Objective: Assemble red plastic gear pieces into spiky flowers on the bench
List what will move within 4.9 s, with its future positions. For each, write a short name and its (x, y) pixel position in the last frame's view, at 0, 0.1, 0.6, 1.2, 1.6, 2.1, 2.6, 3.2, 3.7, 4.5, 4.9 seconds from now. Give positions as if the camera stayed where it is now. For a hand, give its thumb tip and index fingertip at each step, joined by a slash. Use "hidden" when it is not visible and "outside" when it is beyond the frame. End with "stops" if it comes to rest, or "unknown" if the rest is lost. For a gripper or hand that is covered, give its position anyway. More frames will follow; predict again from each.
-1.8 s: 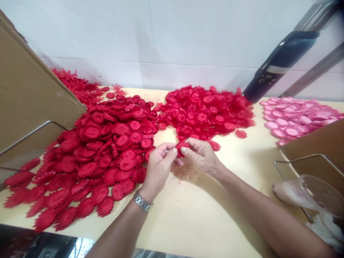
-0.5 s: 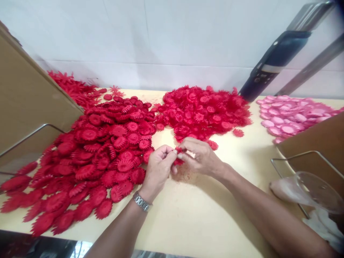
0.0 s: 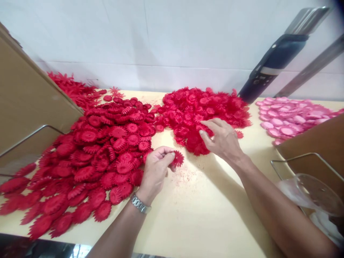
stack of red spiky flower pieces: (177, 158) (178, 159) (184, 161) (189, 172) (189, 176) (188, 170) (179, 166) (179, 167) (176, 170) (173, 166) (183, 164)
left hand: (176, 154)/(176, 156) (176, 154)/(176, 157) (188, 161)/(187, 158) (194, 173)/(193, 169) (192, 173)/(188, 172) (189, 171)/(183, 174) (178, 165)/(177, 167) (178, 163)/(179, 166) (178, 161)/(171, 175) (173, 160)/(170, 161) (183, 164)/(179, 165)
right hand: (202, 132)/(199, 127) (193, 139)/(192, 134) (185, 157)/(189, 161) (191, 167)/(192, 176) (190, 165)/(195, 178) (193, 161)/(194, 166) (202, 138)/(199, 136) (189, 153)/(189, 160) (181, 168)/(185, 171) (196, 152)/(198, 156) (187, 165)/(187, 170)

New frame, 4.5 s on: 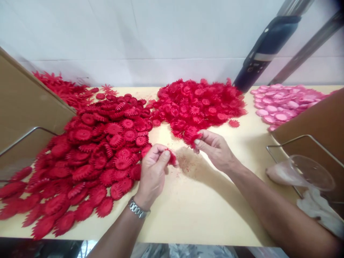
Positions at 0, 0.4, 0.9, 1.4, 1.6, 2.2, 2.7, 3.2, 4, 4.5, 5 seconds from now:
stack of red spiky flower pieces: (171, 158) (180, 155) (180, 152) (179, 158) (176, 156) (176, 157) (183, 154) (182, 161) (170, 137) hidden hidden
handful of loose red flower pieces: hidden hidden hidden hidden hidden hidden hidden (196, 136) (194, 134) (191, 135) (179, 84)
left hand: (170, 151)/(167, 153) (180, 155)/(176, 156) (176, 154)/(174, 155) (179, 155)/(176, 160) (175, 153)/(173, 158) (175, 155)/(178, 149) (178, 157)/(179, 147) (182, 158)/(181, 155) (176, 138)/(177, 140) (184, 135)/(190, 134) unknown
right hand: (192, 142)/(195, 146) (184, 155)/(185, 160) (181, 153)/(186, 158) (178, 160)/(189, 162) (187, 147)/(191, 154) (183, 151)/(180, 147) (183, 150)/(186, 156) (180, 154)/(190, 164) (197, 138)/(199, 124) (200, 140)/(191, 138) (186, 88)/(181, 84)

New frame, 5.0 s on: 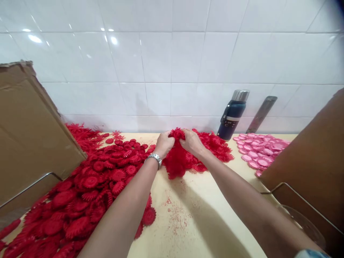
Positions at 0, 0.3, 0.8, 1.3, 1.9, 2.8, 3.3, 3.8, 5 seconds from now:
handful of loose red flower pieces: (177, 138) (171, 150) hidden hidden hidden hidden hidden hidden hidden
stack of dark red spiky flower pieces: hidden hidden hidden hidden hidden (196, 210) (306, 216) (288, 218) (203, 197)
right hand: (182, 140)/(178, 137) (178, 144)/(177, 136) (156, 164)/(158, 164) (159, 163)/(161, 165) (131, 162)/(137, 162) (202, 213)/(193, 207) (310, 220)/(302, 217) (292, 220)/(295, 229) (208, 204)/(207, 199)

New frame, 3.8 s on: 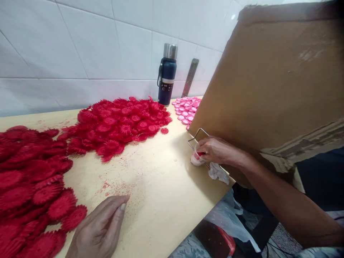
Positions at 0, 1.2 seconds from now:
stack of dark red spiky flower pieces: (200, 153) (132, 171)
left hand: (125, 212)/(128, 204) (138, 166)/(139, 150)
right hand: (201, 154)/(203, 158) (137, 176)/(138, 170)

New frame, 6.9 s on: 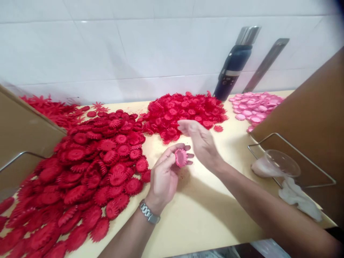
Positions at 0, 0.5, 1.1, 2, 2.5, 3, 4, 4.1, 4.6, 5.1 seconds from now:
stack of pink spiky flower pieces: (181, 158) hidden hidden (183, 161) (186, 160) stops
left hand: (178, 152)/(183, 145) (144, 132)/(161, 127) (174, 134)/(187, 125) (179, 155)/(186, 156) (185, 158)/(190, 156) (187, 158)/(192, 158) (183, 156)/(190, 155) (186, 157)/(192, 158) (188, 158)/(194, 163) (181, 156)/(188, 156)
right hand: (189, 125)/(177, 124) (148, 146)/(152, 128) (172, 127)/(170, 113) (184, 159)/(182, 160) (189, 153)/(183, 157) (189, 156)/(185, 157) (207, 143)/(204, 139) (191, 160)/(191, 154) (194, 153)/(192, 160) (207, 143)/(204, 145)

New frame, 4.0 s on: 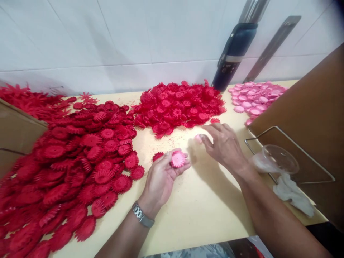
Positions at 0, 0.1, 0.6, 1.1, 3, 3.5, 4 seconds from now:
stack of dark red spiky flower pieces: (158, 157) (158, 157) (158, 157) (158, 157) hidden (159, 160) (157, 168)
left hand: (173, 152)/(181, 151) (177, 154)/(184, 154) (179, 155)/(185, 160) (172, 152)/(179, 152) (161, 154)/(162, 146) (155, 158)/(160, 155) (161, 165)/(156, 161)
right hand: (201, 137)/(199, 133) (183, 156)/(183, 150) (186, 148)/(184, 156) (202, 137)/(199, 139) unknown

